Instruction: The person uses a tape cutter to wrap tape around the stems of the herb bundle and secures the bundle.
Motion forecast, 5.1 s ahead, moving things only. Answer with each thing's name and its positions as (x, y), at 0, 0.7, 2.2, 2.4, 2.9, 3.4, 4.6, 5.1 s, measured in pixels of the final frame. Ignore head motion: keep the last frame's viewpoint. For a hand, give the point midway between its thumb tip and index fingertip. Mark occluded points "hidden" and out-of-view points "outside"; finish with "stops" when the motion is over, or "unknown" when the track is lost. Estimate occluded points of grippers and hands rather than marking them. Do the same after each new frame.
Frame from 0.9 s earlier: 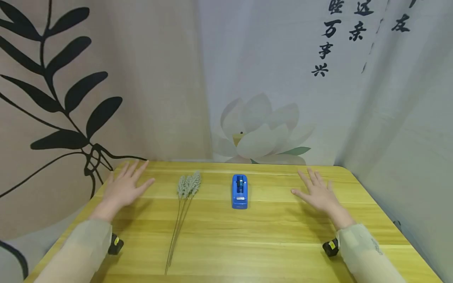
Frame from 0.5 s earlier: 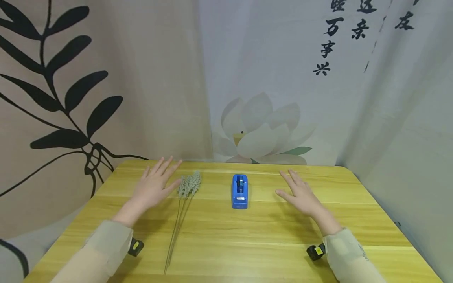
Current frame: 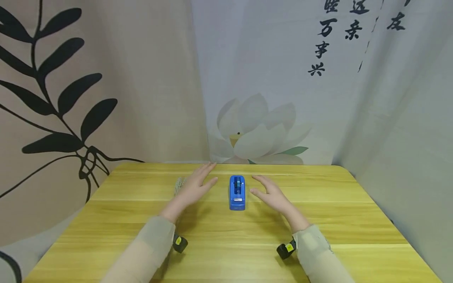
left hand: (212, 170) (226, 176) (228, 186) stops
right hand: (247, 181) (238, 192) (233, 196) (234, 195) (233, 194) (233, 195) (235, 204) (235, 208)

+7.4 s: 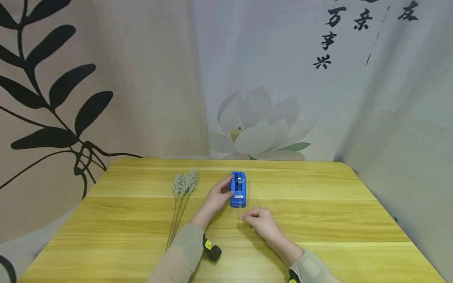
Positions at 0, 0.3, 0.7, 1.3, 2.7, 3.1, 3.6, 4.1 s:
right hand: (237, 218) (237, 219) (237, 222) (238, 228) (235, 230) stops

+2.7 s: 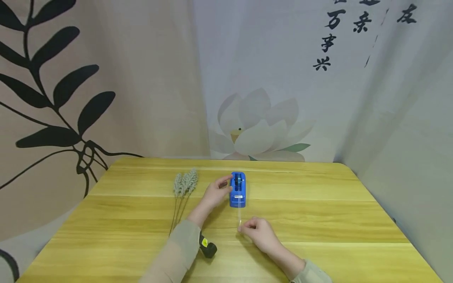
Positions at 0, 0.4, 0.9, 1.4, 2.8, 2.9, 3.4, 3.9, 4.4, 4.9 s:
gray-green dried herb bundle: (180, 208) (180, 208) (180, 208) (179, 211) (168, 194) (165, 192) (160, 198) (179, 231) (214, 230) (226, 224)
strip of clear tape: (239, 215) (240, 215) (240, 215) (240, 215) (240, 215) (240, 215) (241, 211) (241, 204) (241, 201) (243, 200)
left hand: (228, 181) (206, 173) (173, 192) (174, 214) (159, 203) (157, 200) (139, 208) (158, 232) (195, 230) (207, 224)
right hand: (234, 229) (234, 230) (235, 230) (235, 230) (236, 229) (236, 228) (238, 220) (238, 211) (238, 206) (240, 201)

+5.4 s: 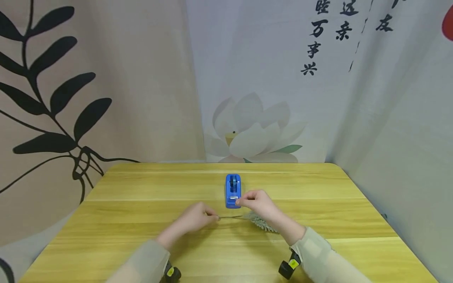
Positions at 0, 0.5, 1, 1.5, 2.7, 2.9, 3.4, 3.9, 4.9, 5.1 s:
gray-green dried herb bundle: (232, 217) (246, 214) (246, 217) (248, 217) (250, 212) stops
strip of clear tape: (236, 200) (235, 206) (235, 211) stops
left hand: (215, 219) (226, 216) stops
right hand: (233, 203) (231, 213) (231, 220) (231, 223) (230, 218) (231, 215) (233, 213) (232, 217) stops

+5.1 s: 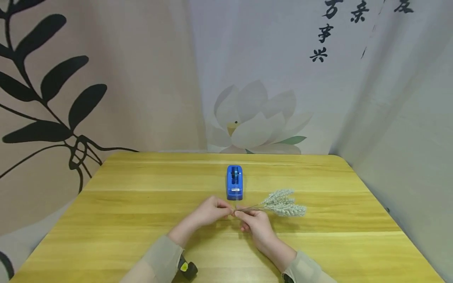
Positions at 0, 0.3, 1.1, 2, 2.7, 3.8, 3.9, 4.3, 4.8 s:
right hand: (231, 211) (235, 218) (240, 210) (239, 215) (239, 215) (240, 214) (241, 215) (244, 215) (244, 212)

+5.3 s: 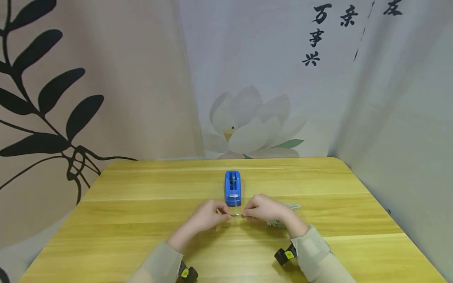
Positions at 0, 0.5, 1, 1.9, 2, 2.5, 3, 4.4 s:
right hand: (240, 216) (238, 216) (237, 216) (236, 214) (236, 214) (235, 213) (235, 210) (234, 208)

